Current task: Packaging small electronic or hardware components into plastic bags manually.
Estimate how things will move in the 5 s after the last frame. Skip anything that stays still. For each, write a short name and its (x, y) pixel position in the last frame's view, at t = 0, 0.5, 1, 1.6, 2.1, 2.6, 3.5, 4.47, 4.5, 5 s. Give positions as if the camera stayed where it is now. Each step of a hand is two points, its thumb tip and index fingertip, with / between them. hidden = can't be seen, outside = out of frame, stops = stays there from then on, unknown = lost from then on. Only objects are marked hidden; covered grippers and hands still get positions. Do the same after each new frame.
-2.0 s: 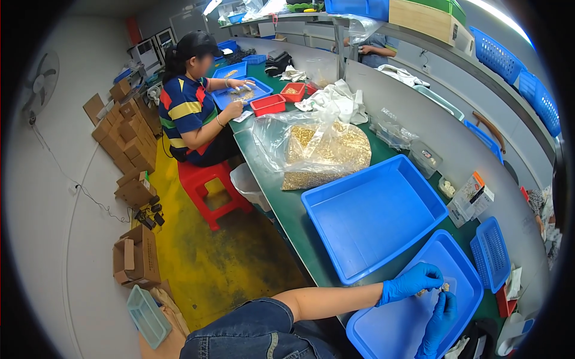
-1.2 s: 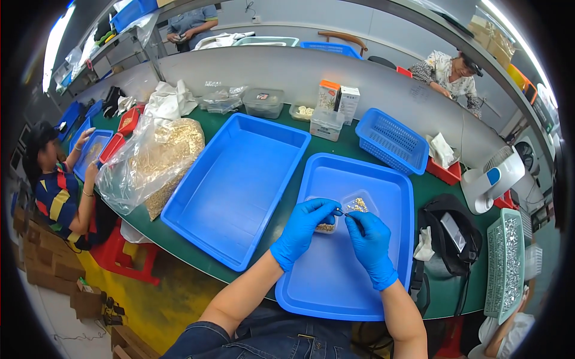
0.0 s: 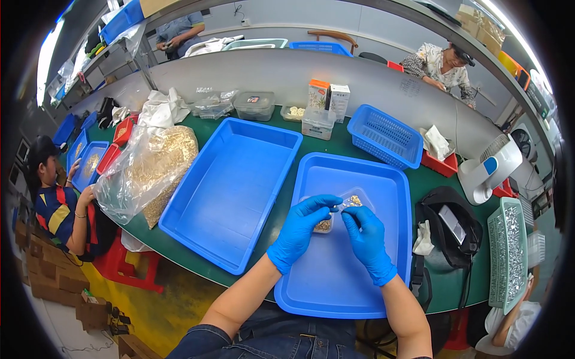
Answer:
small dark metal pin tool: (341, 210) (326, 219) (349, 208) (355, 213) (350, 215) (337, 218) (338, 216) stops
tiny metal component: (336, 208) (322, 216) hidden hidden hidden hidden hidden hidden hidden hidden
left hand: (328, 212)/(335, 201) (314, 197)/(330, 186) (324, 201)/(332, 190) (325, 199)/(329, 189) (318, 217)/(318, 210) (321, 208)/(324, 203) (325, 212)/(329, 207) stops
right hand: (342, 218)/(345, 213) (331, 225)/(331, 220) (347, 214)/(350, 214) (354, 216)/(358, 221) (347, 219)/(351, 220) (338, 223)/(339, 219) (341, 222)/(341, 215) (345, 218)/(346, 212) stops

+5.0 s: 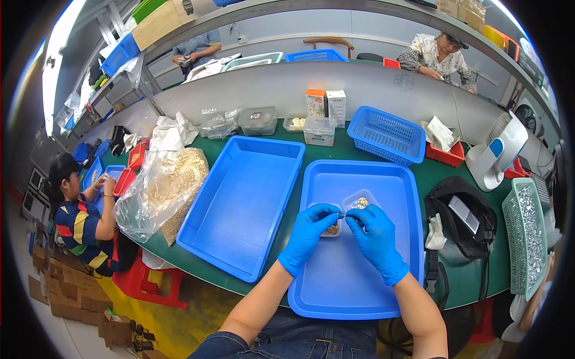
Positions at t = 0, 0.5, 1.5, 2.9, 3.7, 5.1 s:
left hand: (335, 216)/(339, 211) (336, 218)/(339, 212) (335, 218)/(338, 212) (328, 216)/(330, 214) (320, 212)/(321, 199) (329, 206)/(338, 196)
right hand: (350, 219)/(351, 215) (349, 220)/(351, 216) (352, 220)/(353, 216) (344, 216)/(346, 212) (338, 218)/(337, 209) (358, 216)/(361, 217)

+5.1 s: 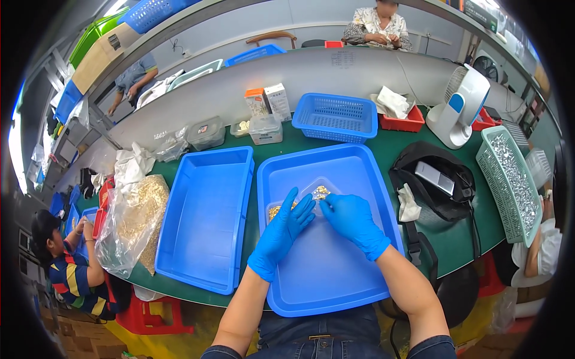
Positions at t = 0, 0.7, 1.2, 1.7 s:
left hand: (285, 201)/(297, 188) (273, 206)/(270, 203) (264, 192)/(271, 186) (280, 196)/(288, 203)
right hand: (322, 204)/(326, 203) (296, 212)/(300, 212) (288, 204)/(293, 204) (285, 207)/(291, 207)

